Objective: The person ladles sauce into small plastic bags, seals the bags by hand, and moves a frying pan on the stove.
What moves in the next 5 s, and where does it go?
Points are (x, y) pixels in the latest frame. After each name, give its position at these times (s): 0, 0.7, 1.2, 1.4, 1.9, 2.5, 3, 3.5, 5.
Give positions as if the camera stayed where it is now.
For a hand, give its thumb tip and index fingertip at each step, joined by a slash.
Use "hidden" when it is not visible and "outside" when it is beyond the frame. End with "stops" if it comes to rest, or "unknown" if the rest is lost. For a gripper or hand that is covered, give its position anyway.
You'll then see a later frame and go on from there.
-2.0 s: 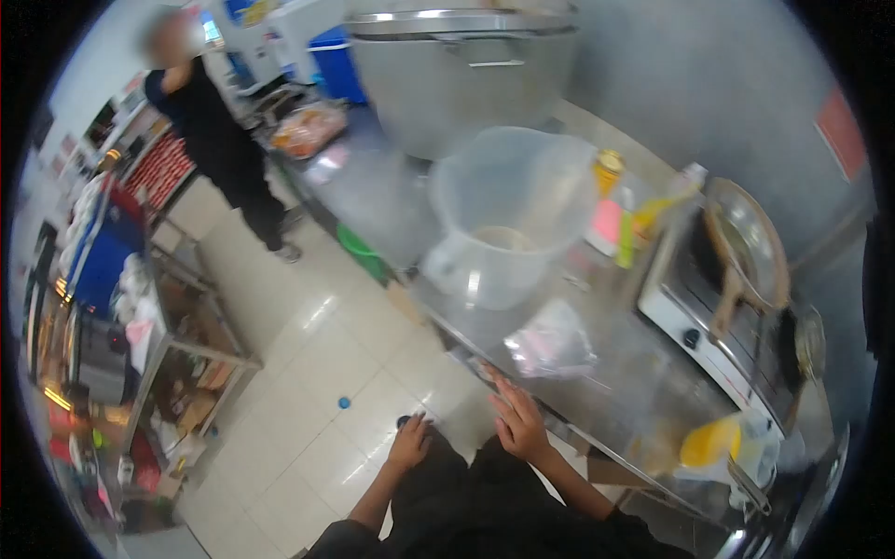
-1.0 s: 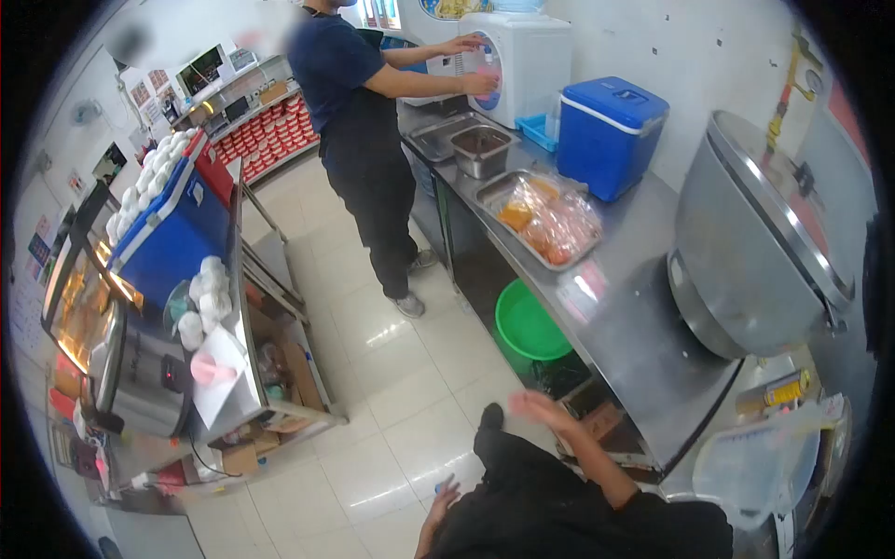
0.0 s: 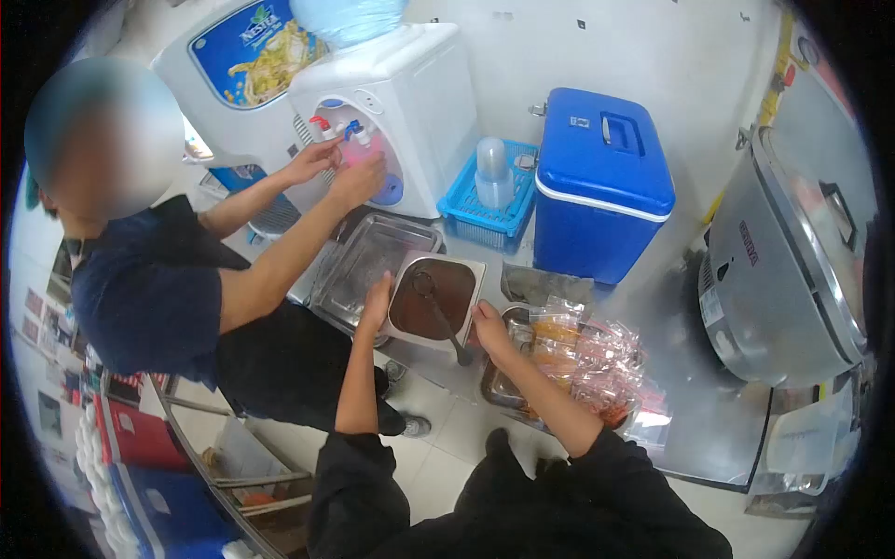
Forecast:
square steel sauce container: (432, 300) (599, 483) (734, 553) (766, 541) hidden (831, 450) stops
dark long-handled ladle: (441, 316) (598, 504) outside (751, 556) (811, 499) (825, 461) hidden hidden hidden
shallow steel tray: (366, 266) (366, 266) (366, 266) (366, 266) (366, 266) (366, 266) (366, 266) (366, 266) (463, 384)
left hand: (389, 272)/(397, 286) (555, 468)/(553, 474) (734, 534)/(726, 540) (772, 519)/(763, 527) (826, 466)/(817, 474) (828, 444)/(822, 446) (791, 511)/(791, 504) outside outside
right hand: (472, 306)/(467, 314) (641, 489)/(634, 489) outside unknown

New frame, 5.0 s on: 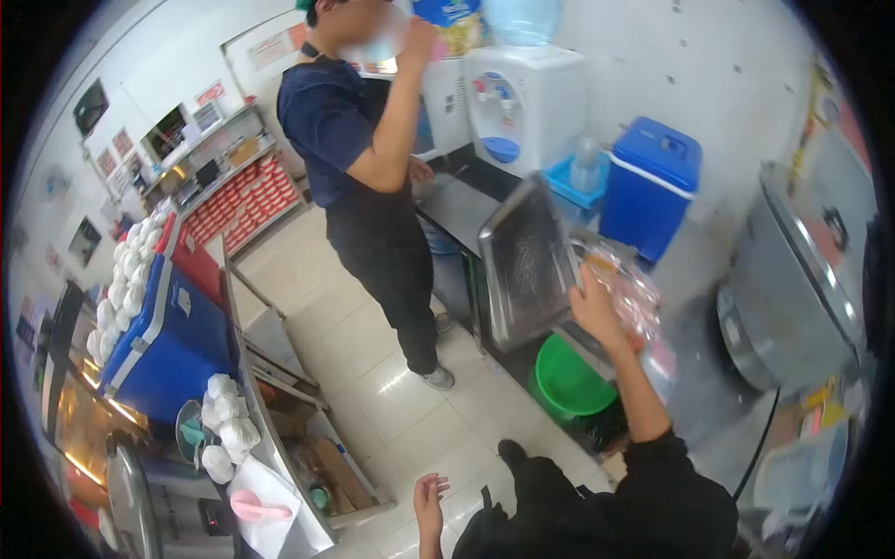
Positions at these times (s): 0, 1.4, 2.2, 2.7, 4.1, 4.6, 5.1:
shallow steel tray: (529, 263) hidden outside outside outside outside hidden
bundle of clear plastic bags: (778, 514) (778, 514) (772, 511) (781, 513) (771, 534) hidden hidden

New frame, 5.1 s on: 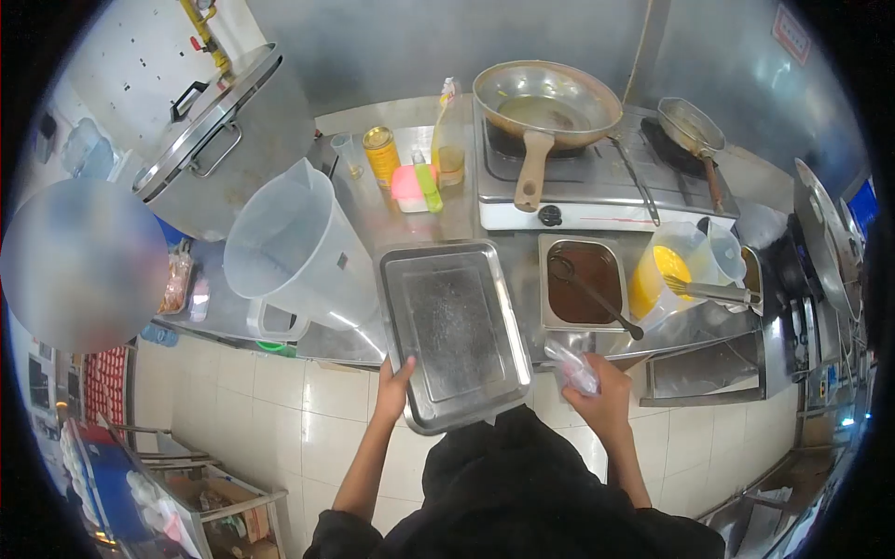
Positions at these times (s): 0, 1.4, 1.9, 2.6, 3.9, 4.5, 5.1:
shallow steel tray: (453, 333) (449, 289) stops
bundle of clear plastic bags: (572, 368) (466, 318) (473, 330) (465, 315) (478, 322) stops
small clear zip bag: hidden hidden hidden hidden (397, 408) (399, 488) (396, 425)
left hand: (413, 357)/(409, 345) (416, 350)/(416, 325) (398, 350)/(406, 329) (475, 352)/(450, 311) (378, 393)/(381, 388) (376, 497)/(356, 472) (388, 444)/(387, 436)
right hand: (564, 390)/(580, 359) (462, 318)/(473, 307) (467, 331)/(475, 314) (470, 319)/(486, 277) (386, 403)/(390, 395) (404, 465)/(408, 468) (408, 428)/(412, 428)

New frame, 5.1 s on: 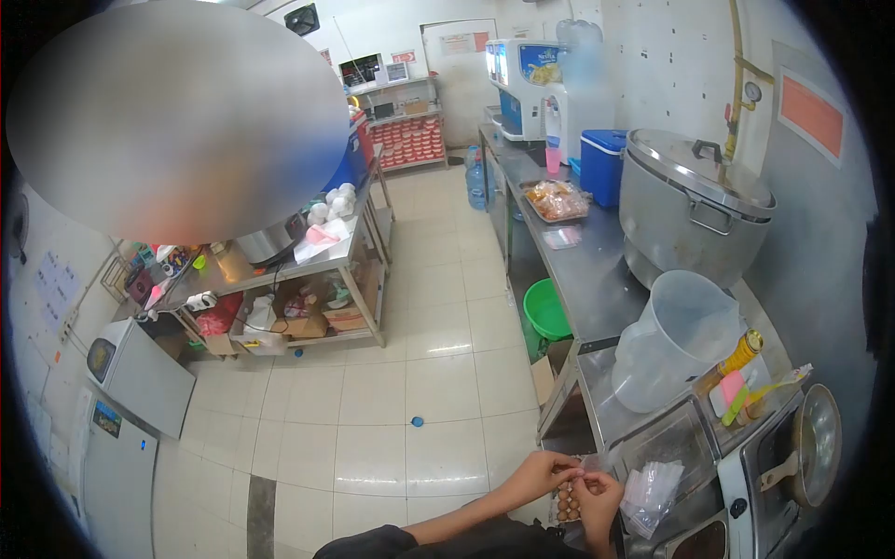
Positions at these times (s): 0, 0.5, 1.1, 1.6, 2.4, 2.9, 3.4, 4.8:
small clear zip bag: (586, 471) (585, 473) (619, 488) (631, 539) (651, 519) (669, 490) hidden (670, 486)
left hand: (579, 473)/(578, 468) (582, 473)/(584, 474) (623, 483)/(613, 492) (616, 539)/(640, 542) (635, 543)/(665, 515) (654, 507)/(683, 483) unknown
right hand: (577, 479)/(577, 482) (582, 480)/(584, 481) (622, 493)/(619, 492) (634, 541)/(646, 550) outside outside outside outside

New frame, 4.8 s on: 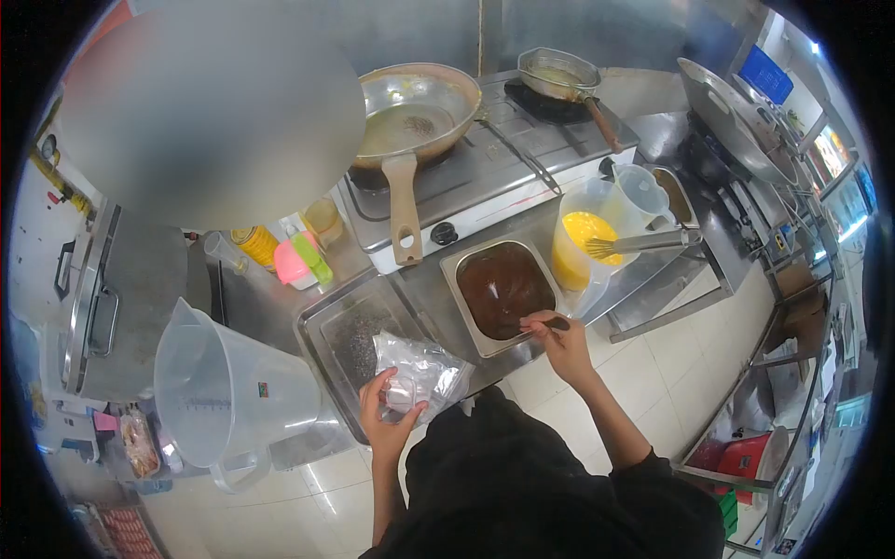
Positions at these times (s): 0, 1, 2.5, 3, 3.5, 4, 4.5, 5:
dark long-handled ladle: (529, 323) (546, 328) (554, 331) (585, 293) (607, 282) (612, 301) (579, 319) (597, 306)
small clear zip bag: (401, 394) (408, 393) (452, 337) (483, 299) (506, 281) (508, 272) (498, 276) (499, 272)
left hand: (427, 404)/(393, 373) (438, 401)/(405, 366) (482, 354)/(443, 308) (506, 316)/(474, 274) (527, 296)/(495, 257) (533, 290)/(503, 245) (524, 286)/(494, 246) (528, 287)/(492, 242)
right hand: (532, 331)/(526, 324) (588, 328)/(574, 328) (595, 344)/(581, 341) (642, 311)/(621, 305) (664, 298)/(643, 288) (647, 342)/(637, 332) (598, 370)/(603, 359) (636, 346)/(626, 336)

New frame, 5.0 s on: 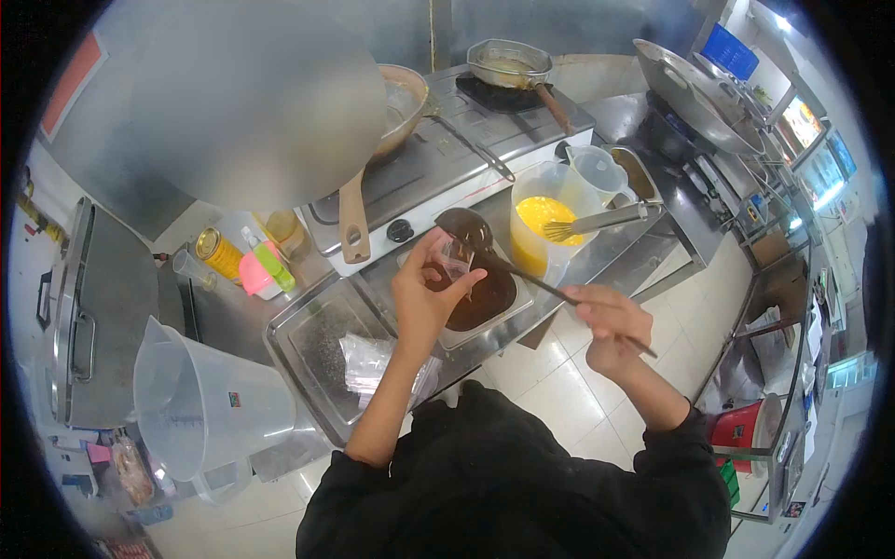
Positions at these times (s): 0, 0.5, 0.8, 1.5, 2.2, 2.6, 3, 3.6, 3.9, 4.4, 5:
dark long-handled ladle: (538, 284) (563, 231) (503, 321) (465, 311) stops
small clear zip bag: (449, 261) (445, 265) (440, 266) (464, 256) (432, 275) (401, 335) (379, 366) (282, 330) (279, 321) (281, 332) (281, 332)
left hand: (479, 274)/(439, 233) (475, 278)/(438, 233) (467, 282)/(429, 234) (474, 301)/(479, 269) (392, 260)/(401, 245) (377, 318)/(379, 307) (353, 364)/(353, 357) (260, 326)/(261, 327) (256, 322)/(248, 320) (400, 368)/(389, 356) (377, 373)/(368, 369)
right hand: (589, 322)/(579, 313) (628, 257)/(608, 247) (508, 334)/(510, 307) (469, 247)/(454, 242) (447, 251)/(458, 260) (394, 326)/(404, 316) (384, 369)/(391, 360) (432, 367)/(435, 364) (433, 365)/(436, 362) (426, 391)/(428, 384) (420, 424)/(417, 419)

